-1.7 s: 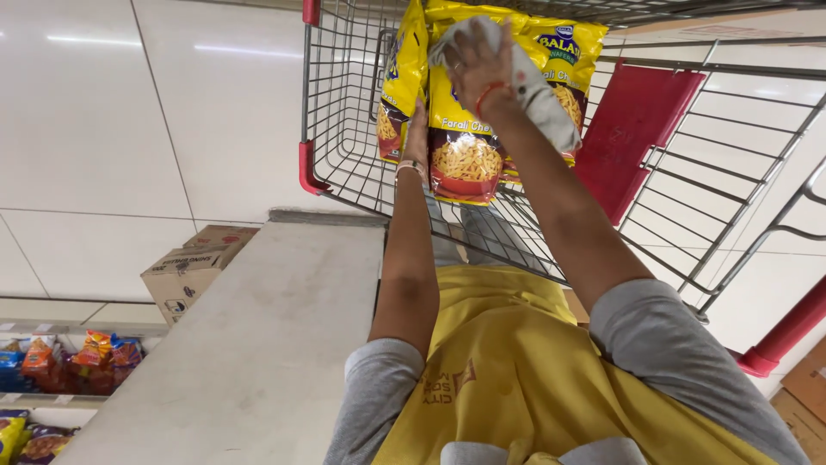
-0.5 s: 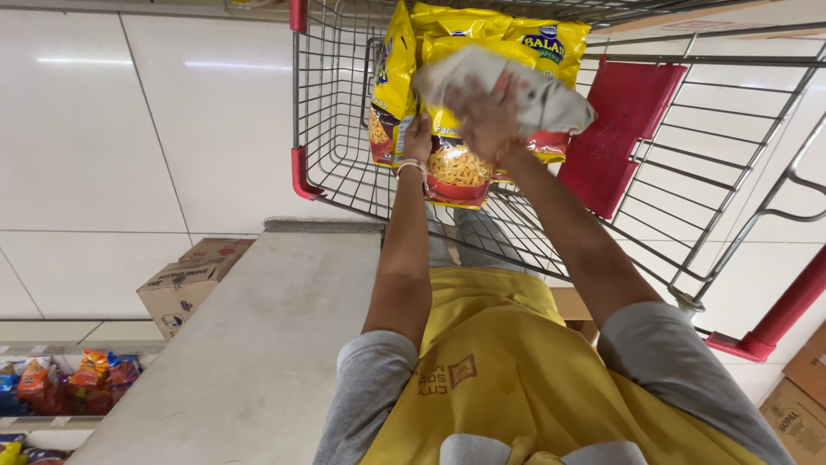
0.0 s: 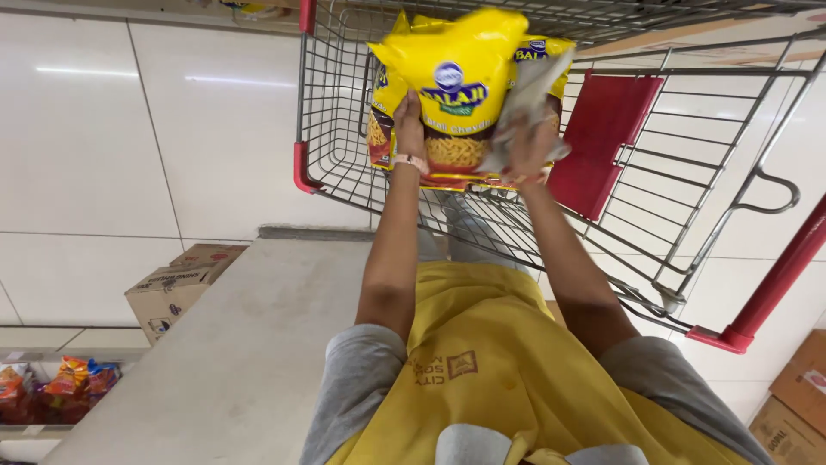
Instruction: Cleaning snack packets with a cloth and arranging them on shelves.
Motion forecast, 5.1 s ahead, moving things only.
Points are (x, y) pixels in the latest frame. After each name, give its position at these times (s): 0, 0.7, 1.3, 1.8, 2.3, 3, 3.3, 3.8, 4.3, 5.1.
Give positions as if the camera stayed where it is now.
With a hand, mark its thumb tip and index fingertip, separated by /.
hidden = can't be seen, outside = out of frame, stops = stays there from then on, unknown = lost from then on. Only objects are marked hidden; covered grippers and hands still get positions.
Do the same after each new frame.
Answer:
grey-white cleaning cloth: (527, 106) (417, 172) (491, 289) stops
yellow Balaji Farali Chevdo packet: (454, 97) (390, 103) (430, 64) (536, 63) (600, 53) hidden hidden hidden hidden hidden
left hand: (413, 94)/(423, 87) (374, 67)/(406, 47) (366, 49)/(386, 42) (499, 201)/(439, 97) (529, 227)/(504, 117) unknown
right hand: (520, 121)/(531, 109) (449, 171)/(434, 127) (468, 182)/(510, 86) (521, 197)/(546, 128) (549, 211)/(583, 134) unknown

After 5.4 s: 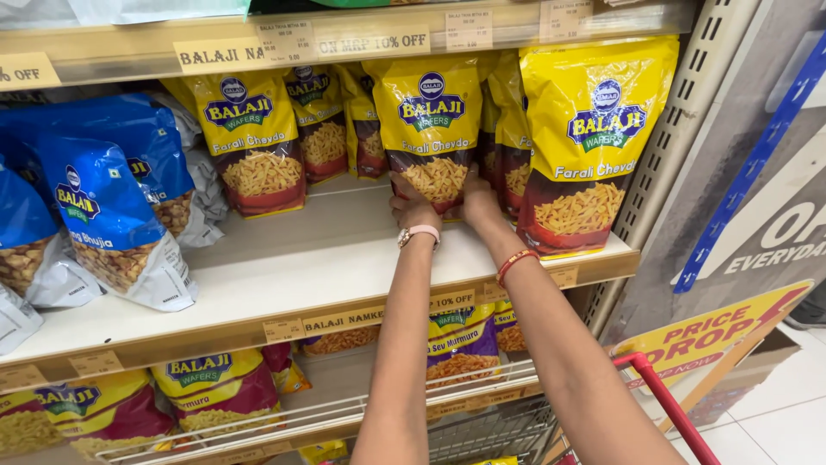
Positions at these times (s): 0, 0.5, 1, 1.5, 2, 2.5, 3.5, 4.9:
yellow Balaji Farali Chevdo packet: (431, 132) (431, 130) (431, 136) (428, 160) hidden hidden hidden hidden
yellow Balaji Farali Chevdo packet: (497, 461) (497, 461) (497, 461) (497, 461) (497, 461) (497, 461) (468, 461) (407, 454)
left hand: (445, 212)/(386, 173) (446, 216)/(388, 172) (446, 223)/(392, 173) (447, 228)/(398, 201) (461, 358)/(441, 337) outside outside outside

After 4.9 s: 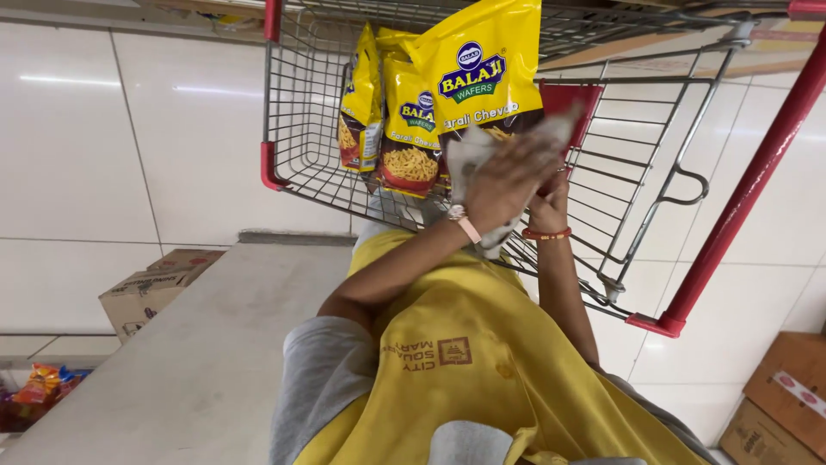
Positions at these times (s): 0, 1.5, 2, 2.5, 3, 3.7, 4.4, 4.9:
grey-white cleaning cloth: (497, 161) (393, 100) (366, 117) (426, 183) (489, 227) stops
yellow Balaji Farali Chevdo packet: (488, 101) (573, 180) (506, 202) (758, 191) (766, 255) hidden hidden hidden
left hand: (529, 171)/(550, 144) (421, 86)/(422, 59) (459, 117)/(465, 84) (456, 135)/(459, 102) (509, 167)/(508, 102) (491, 45)/(486, 18) (587, 84)/outside unknown
right hand: (514, 190)/(539, 150) (550, 224)/(562, 166) (513, 217)/(531, 163) (575, 168)/(612, 118) (533, 193)/(569, 125) (532, 155)/(602, 83) (672, 60)/outside unknown

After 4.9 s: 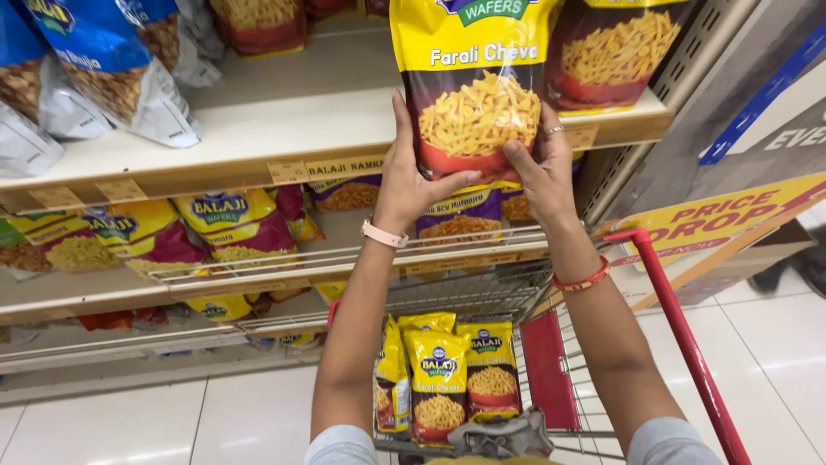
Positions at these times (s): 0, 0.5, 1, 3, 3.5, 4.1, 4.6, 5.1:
grey-white cleaning cloth: (503, 435) (503, 435) (503, 435) (503, 435) (489, 390) (445, 359) (440, 331) (464, 324)
yellow Balaji Farali Chevdo packet: (475, 75) (469, 26) (469, 11) hidden hidden hidden hidden hidden
yellow Balaji Farali Chevdo packet: (438, 385) (438, 385) (438, 385) (438, 385) (442, 360) (456, 355) (463, 359) (451, 344)
left hand: (477, 177)/(387, 90) (471, 104)/(402, 13) (465, 91)/(396, 15) (457, 308)/(449, 308) (431, 357)/(421, 360) (420, 339)/(421, 347) (429, 350)/(429, 354) (456, 341)/(457, 345)
right hand: (508, 143)/(524, 96) (495, 66)/(510, 16) (491, 75)/(520, 7) unknown

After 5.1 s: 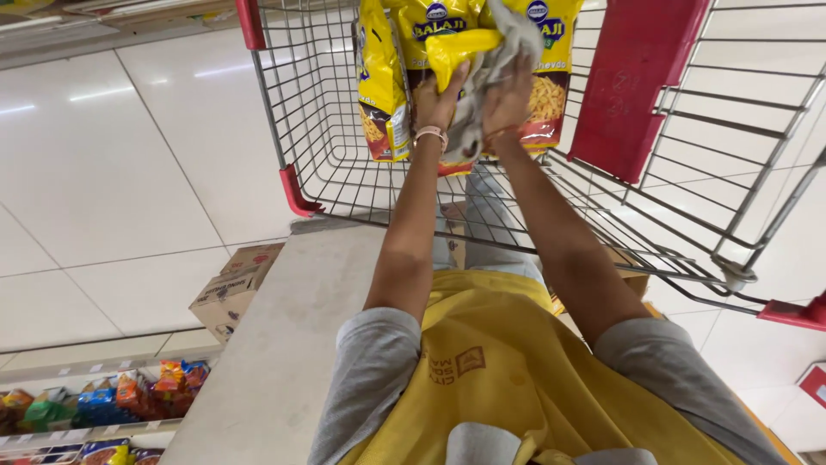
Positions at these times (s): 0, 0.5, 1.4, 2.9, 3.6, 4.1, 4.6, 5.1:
grey-white cleaning cloth: (490, 78) (473, 67) (556, 72) (512, 137) (542, 207) (530, 163) (562, 198) (562, 198)
yellow Balaji Farali Chevdo packet: (457, 78) (432, 81) (478, 113) (434, 81) (443, 73) (407, 57) (438, 55) (478, 21)
left hand: (464, 66)/(463, 64) (436, 63)/(453, 73) (429, 68)/(449, 49) (441, 94)/(434, 64) (443, 81)/(438, 52) (371, 71)/(371, 52) (414, 55)/(389, 27) outside
right hand: (493, 78)/(506, 45) (471, 92)/(480, 48) (551, 12)/outside (496, 74)/(495, 41) (502, 137)/(491, 60) (579, 38)/(535, 5) (500, 147)/(501, 28) (505, 132)/(525, 49)

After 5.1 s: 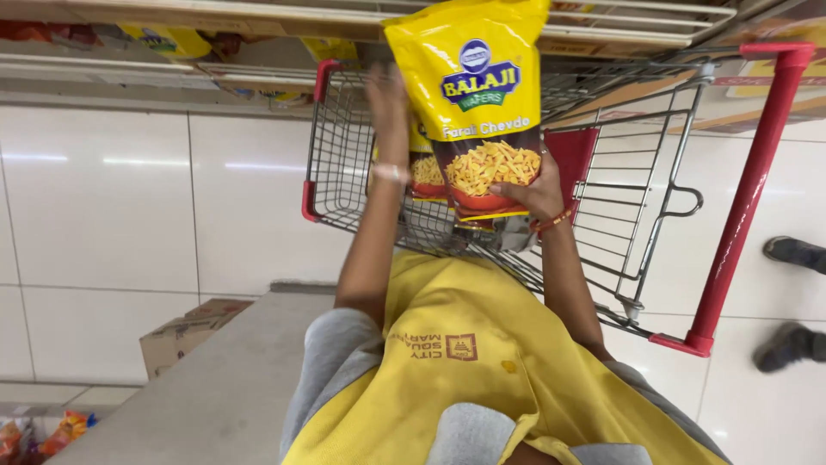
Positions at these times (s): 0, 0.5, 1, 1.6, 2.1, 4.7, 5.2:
yellow Balaji Farali Chevdo packet: (480, 114) (493, 108) (551, 33) outside hidden hidden hidden
left hand: (403, 90)/(384, 69) (478, 202)/(438, 128) (497, 144)/(467, 44) outside unknown
right hand: (493, 189)/(508, 140) (490, 203)/(509, 145) (519, 142)/(551, 87) outside unknown

